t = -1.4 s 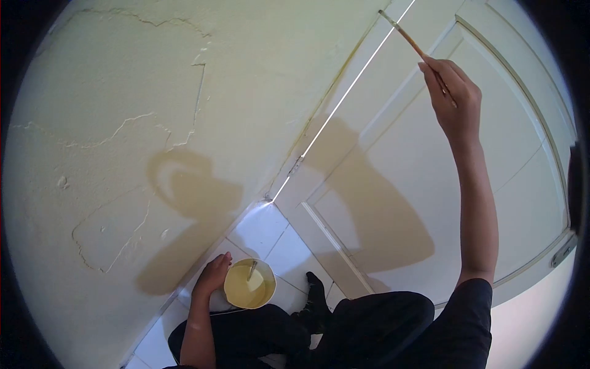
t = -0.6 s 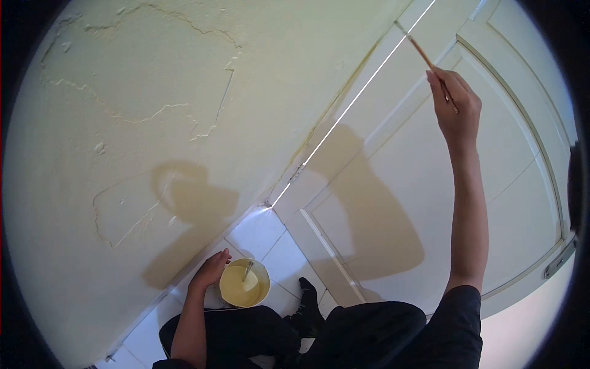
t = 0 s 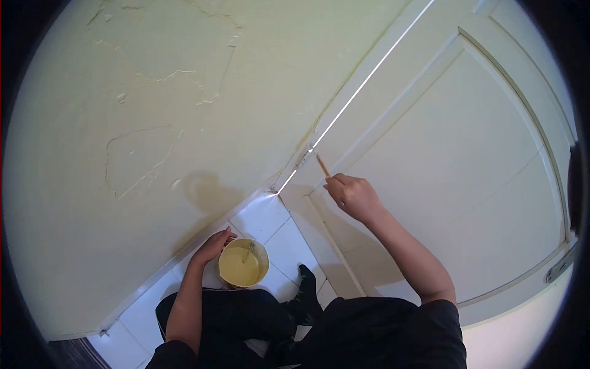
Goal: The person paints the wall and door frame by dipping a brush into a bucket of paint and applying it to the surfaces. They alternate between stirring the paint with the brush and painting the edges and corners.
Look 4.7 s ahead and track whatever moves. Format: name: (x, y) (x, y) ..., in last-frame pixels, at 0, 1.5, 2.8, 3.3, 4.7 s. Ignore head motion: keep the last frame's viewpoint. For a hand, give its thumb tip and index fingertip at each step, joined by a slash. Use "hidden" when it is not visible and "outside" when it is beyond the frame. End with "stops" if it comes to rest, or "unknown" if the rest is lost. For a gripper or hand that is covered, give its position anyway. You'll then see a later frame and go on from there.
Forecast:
long wooden-handled paintbrush: (324, 168) (318, 315) (305, 294) (285, 284) (295, 247)
left hand: (229, 229)/(236, 238) (241, 263)/(245, 239) (268, 302)/(253, 297) (254, 311)/(249, 302) (260, 306)/(259, 302)
right hand: (330, 189)/(333, 184) (322, 319)/(321, 311) (309, 297)/(306, 290) (289, 287)/(289, 281) (299, 244)/(297, 245)

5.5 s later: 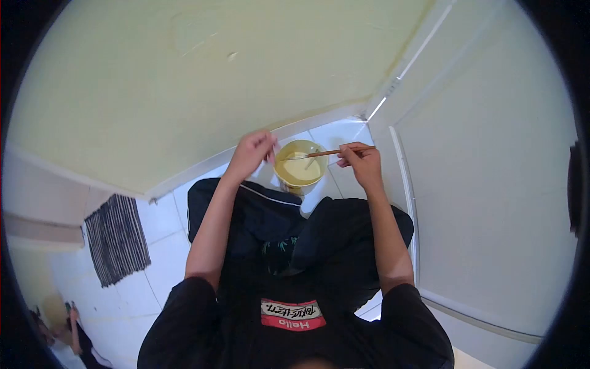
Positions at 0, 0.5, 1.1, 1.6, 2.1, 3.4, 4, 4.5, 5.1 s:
long wooden-handled paintbrush: (328, 153) (316, 163) (317, 161) (333, 157) (339, 154) (338, 155) (342, 156) (335, 160) (354, 153)
right hand: (343, 147)/(340, 149) (323, 163)/(323, 162) (323, 165)/(323, 164) (342, 159)/(341, 159) (351, 158)/(350, 157) (346, 155)/(344, 155) (351, 155)/(348, 153) (345, 163)/(343, 156) (381, 152)/(373, 153)

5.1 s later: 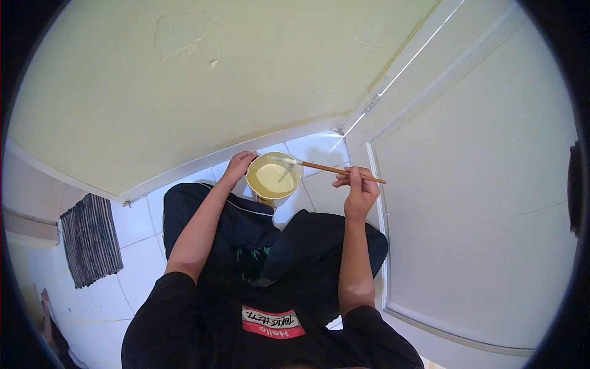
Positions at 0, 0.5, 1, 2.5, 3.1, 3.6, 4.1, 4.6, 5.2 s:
long wooden-handled paintbrush: (327, 169) (340, 167) (387, 135) (359, 125) (366, 121) (378, 115) (361, 130) (377, 122) (383, 115)
right hand: (355, 169)/(347, 169) (390, 168)/(379, 171) (410, 147)/(404, 144) (362, 140)/(362, 133) (365, 140)/(366, 131) (374, 135)/(375, 127) (361, 141)/(362, 135) (369, 141)/(373, 132) (373, 138)/(380, 128)

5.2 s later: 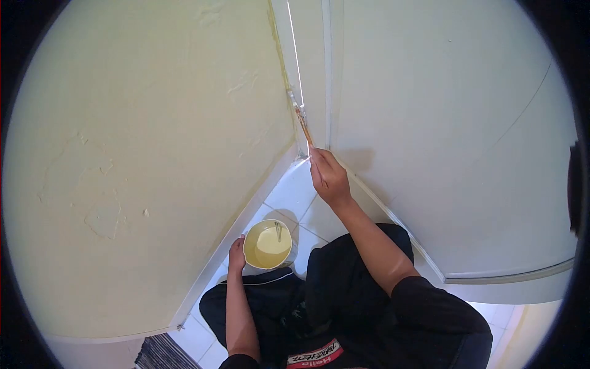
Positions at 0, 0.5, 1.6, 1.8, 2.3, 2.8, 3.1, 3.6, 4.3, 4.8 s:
long wooden-handled paintbrush: (306, 134) (308, 150) (310, 155) (308, 153) (294, 85) (263, 2) (280, 54) (293, 87) (317, 186) (291, 217)
right hand: (314, 163)/(312, 149) (313, 164)/(311, 155) (317, 163)/(315, 157) (315, 163)/(313, 157) (302, 82)/(306, 88) (287, 18)/(284, 14) (295, 54)/(298, 56) (303, 84)/(304, 87) (358, 171)/(347, 184) (309, 184)/(306, 200)

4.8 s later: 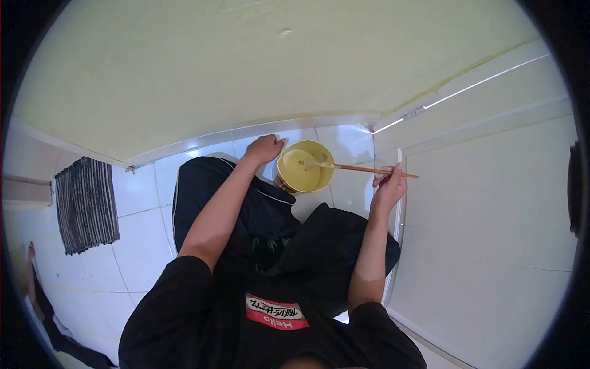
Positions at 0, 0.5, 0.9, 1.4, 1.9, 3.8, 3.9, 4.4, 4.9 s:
long wooden-handled paintbrush: (360, 169) (342, 168) (345, 165) (341, 169) (350, 170) (390, 177) (392, 179) (394, 182) (395, 186)
right hand: (400, 164)/(384, 170) (357, 160)/(349, 167) (359, 160)/(351, 166) (356, 162)/(349, 169) (371, 165)/(361, 170) (425, 190)/(410, 184) (425, 190)/(411, 183) (427, 194)/(412, 186) (428, 193)/(413, 187)

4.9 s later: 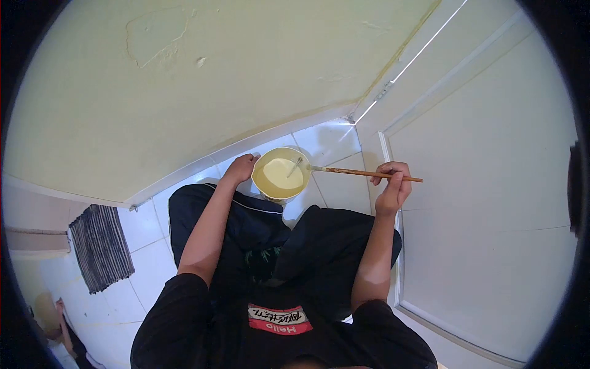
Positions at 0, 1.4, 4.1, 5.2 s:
long wooden-handled paintbrush: (363, 173) (387, 148) (365, 129) (362, 128)
left hand: (260, 155)/(254, 163) (246, 159)/(241, 165) outside (245, 172)/(245, 180)
right hand: (403, 172)/(386, 170) (403, 157)/(394, 150) (364, 141)/(366, 131) (372, 138)/(366, 135)

